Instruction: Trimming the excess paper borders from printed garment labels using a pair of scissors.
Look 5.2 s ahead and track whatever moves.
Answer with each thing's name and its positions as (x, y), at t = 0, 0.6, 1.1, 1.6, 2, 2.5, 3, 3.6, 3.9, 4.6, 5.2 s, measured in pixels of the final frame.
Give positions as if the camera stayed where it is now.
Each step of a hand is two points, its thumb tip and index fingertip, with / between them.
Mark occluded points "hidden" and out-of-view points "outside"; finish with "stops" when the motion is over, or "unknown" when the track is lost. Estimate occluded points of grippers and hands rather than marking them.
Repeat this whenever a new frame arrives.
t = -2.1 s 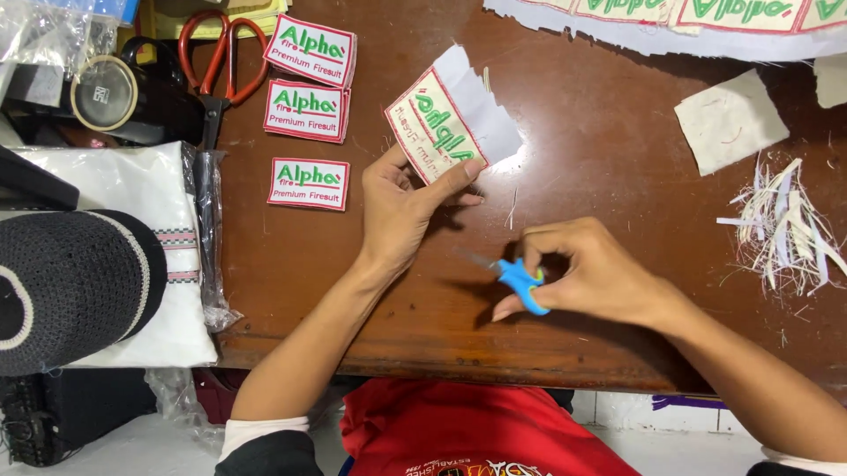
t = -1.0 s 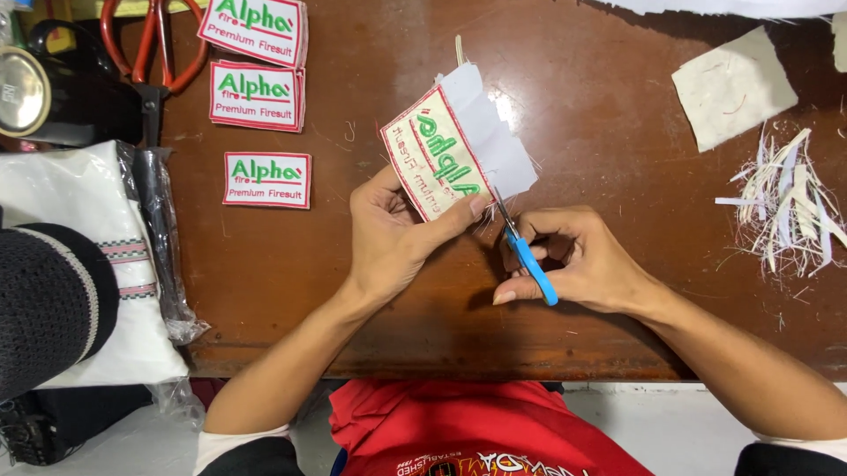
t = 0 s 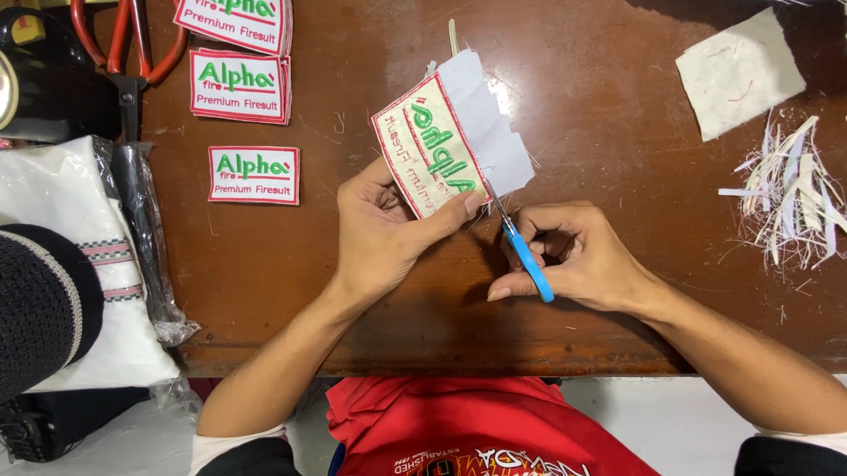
embroidered Alpha garment label: (435, 144) (434, 143) (430, 142) (430, 142) (430, 142) (417, 161) (479, 202) (476, 182) (470, 178) (416, 152) (486, 194)
small blue-handled scissors: (515, 238) (516, 239) (515, 237) (515, 237) (515, 237) (529, 230) (586, 195) (588, 195) (598, 188) (526, 239) (589, 193)
left hand: (480, 200)/(455, 156) (479, 201)/(455, 159) (477, 200)/(453, 157) (476, 199)/(453, 159) (478, 200)/(454, 157) (421, 161)/(427, 130) (459, 186)/(482, 160) (505, 202)/(498, 211) (500, 197)/(493, 207) (457, 160)/(446, 148) (441, 164)/(450, 110)
right hand: (497, 290)/(528, 270) (499, 290)/(526, 271) (496, 288)/(532, 272) (495, 287)/(530, 273) (493, 287)/(529, 273) (502, 279)/(540, 265) (527, 225)/(554, 191) (532, 211)/(583, 218) (539, 205)/(592, 214) (498, 288)/(536, 272) (527, 214)/(555, 191)

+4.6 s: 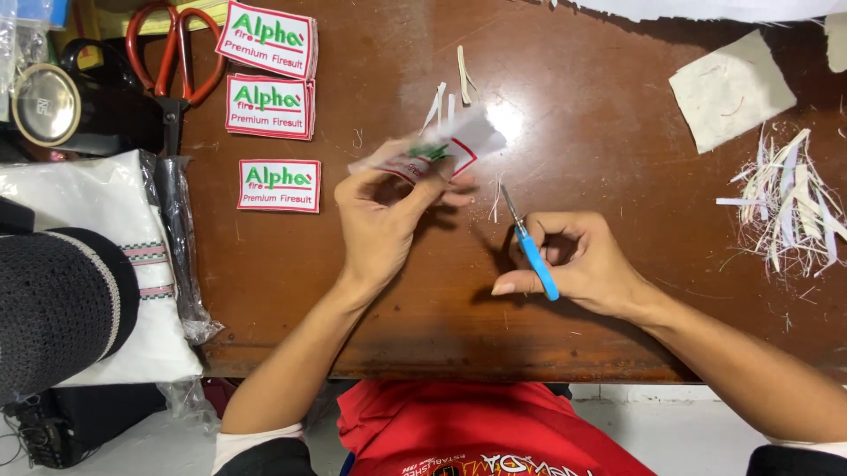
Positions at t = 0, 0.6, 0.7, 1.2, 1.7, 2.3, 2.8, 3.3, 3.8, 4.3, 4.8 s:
embroidered Alpha garment label: (423, 159) (488, 198) (497, 187) (460, 161) (479, 174) (416, 133) (432, 140) (440, 148) stops
small blue-handled scissors: (527, 242) (585, 199) (591, 196) (590, 193) (594, 184) (531, 240) (520, 245) stops
left hand: (460, 165)/(451, 155) (446, 169)/(453, 121) (437, 182)/(446, 122) (490, 191)/(479, 171) (509, 207)/(507, 193) (454, 166)/(434, 145) (475, 186)/(452, 160) (482, 197)/(462, 170) stops
right hand: (500, 288)/(536, 273) (528, 218)/(554, 197) (534, 214)/(565, 195) (525, 214)/(556, 203) (535, 205)/(555, 188) (504, 288)/(534, 267) (497, 291)/(533, 274) (497, 289)/(531, 274) (497, 285)/(536, 271) stops

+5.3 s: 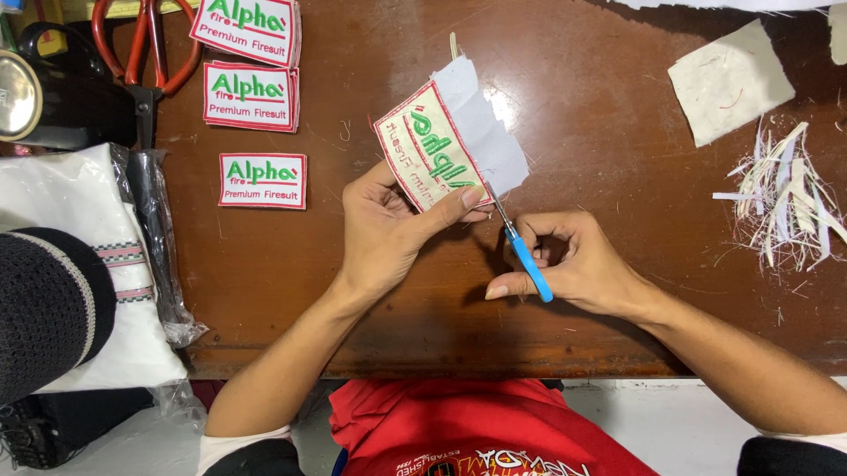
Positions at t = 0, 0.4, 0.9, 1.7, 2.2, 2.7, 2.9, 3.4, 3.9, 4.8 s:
embroidered Alpha garment label: (433, 149) (431, 150) (433, 154) (433, 155) (433, 157) (435, 158) (435, 157) (435, 158) (432, 162) (437, 167)

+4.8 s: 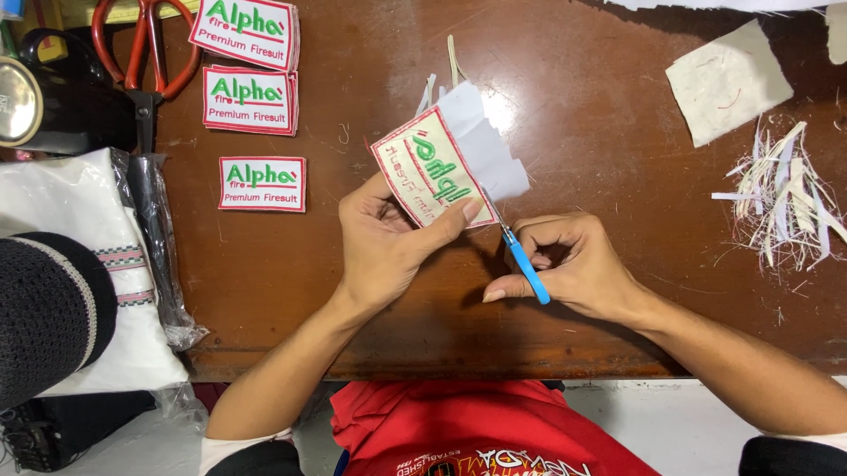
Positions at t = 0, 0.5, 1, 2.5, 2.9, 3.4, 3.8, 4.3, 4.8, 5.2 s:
embroidered Alpha garment label: (435, 169) (438, 170) (439, 171) (446, 183) (447, 184) (447, 184) (453, 191) (453, 198) stops
left hand: (476, 211)/(450, 169) (478, 212)/(454, 169) (478, 212)/(455, 172) (477, 205)/(465, 180) (477, 207)/(465, 183) (479, 205)/(467, 183) (483, 211)/(472, 192) (476, 203)/(465, 189) (481, 208)/(470, 194) (484, 210)/(473, 195)

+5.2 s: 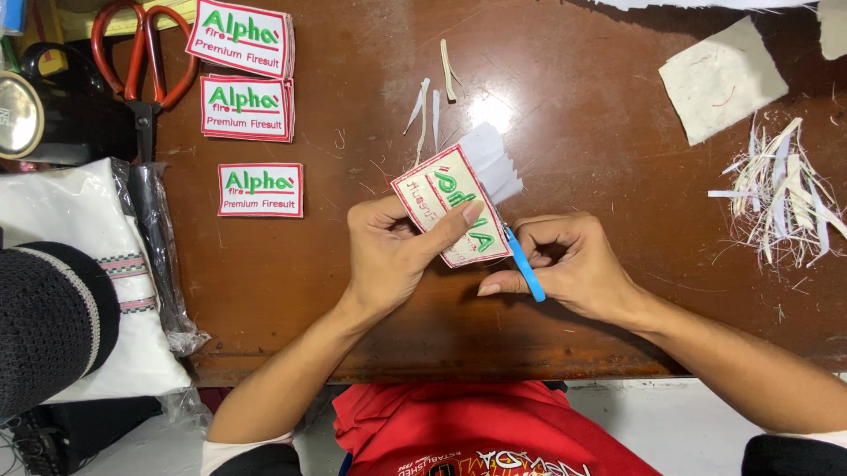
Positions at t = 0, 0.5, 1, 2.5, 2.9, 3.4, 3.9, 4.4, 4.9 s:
embroidered Alpha garment label: (451, 206) (459, 211) (459, 213) (458, 230) (459, 231) (464, 236) (465, 235) (471, 240) (474, 247)
left hand: (478, 212)/(467, 198) (483, 219)/(473, 206) (484, 221)/(473, 209) (474, 202)/(459, 205) (476, 203)/(461, 208) (481, 207)/(466, 215) (480, 208)/(467, 215) (488, 211)/(475, 219) (491, 218)/(475, 226)

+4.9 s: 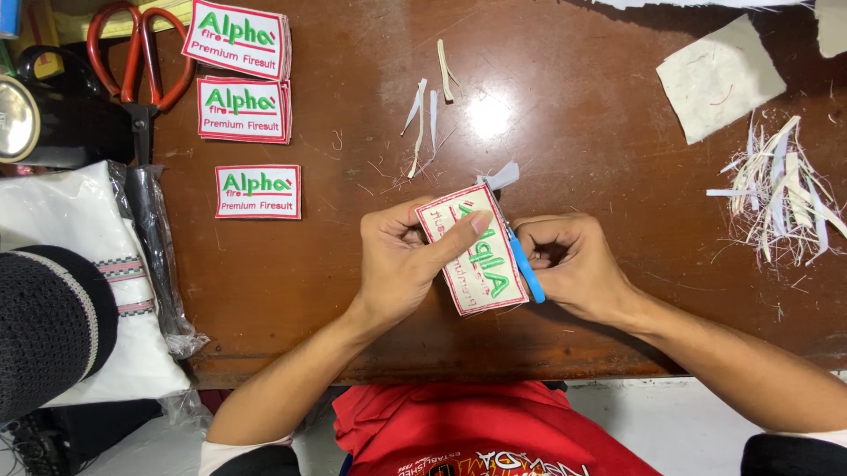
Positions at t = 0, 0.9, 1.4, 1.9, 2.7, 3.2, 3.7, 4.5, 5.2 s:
embroidered Alpha garment label: (472, 249) (441, 210) (478, 247) (500, 231) (448, 179) (483, 216) (498, 174) (414, 146) (413, 158)
small blue-handled scissors: (516, 246) (587, 172) (592, 236) (599, 232) (574, 189) (572, 186) (611, 172) (529, 223) (532, 239)
left hand: (489, 219)/(473, 227) (471, 210)/(471, 189) (501, 312)/(528, 302) (402, 182)/(387, 119) (471, 186)/(454, 144) (494, 232)/(500, 176) (518, 201)/(519, 184) (478, 171)/(435, 127) (488, 180)/(459, 143)
right hand: (488, 276)/(535, 280) (535, 201)/(583, 205) (532, 288)/(546, 258) (533, 271)/(595, 270) (541, 208)/(600, 206) (527, 213)/(577, 217) (547, 193)/(568, 185) (494, 264)/(530, 269) (493, 292)/(521, 276)

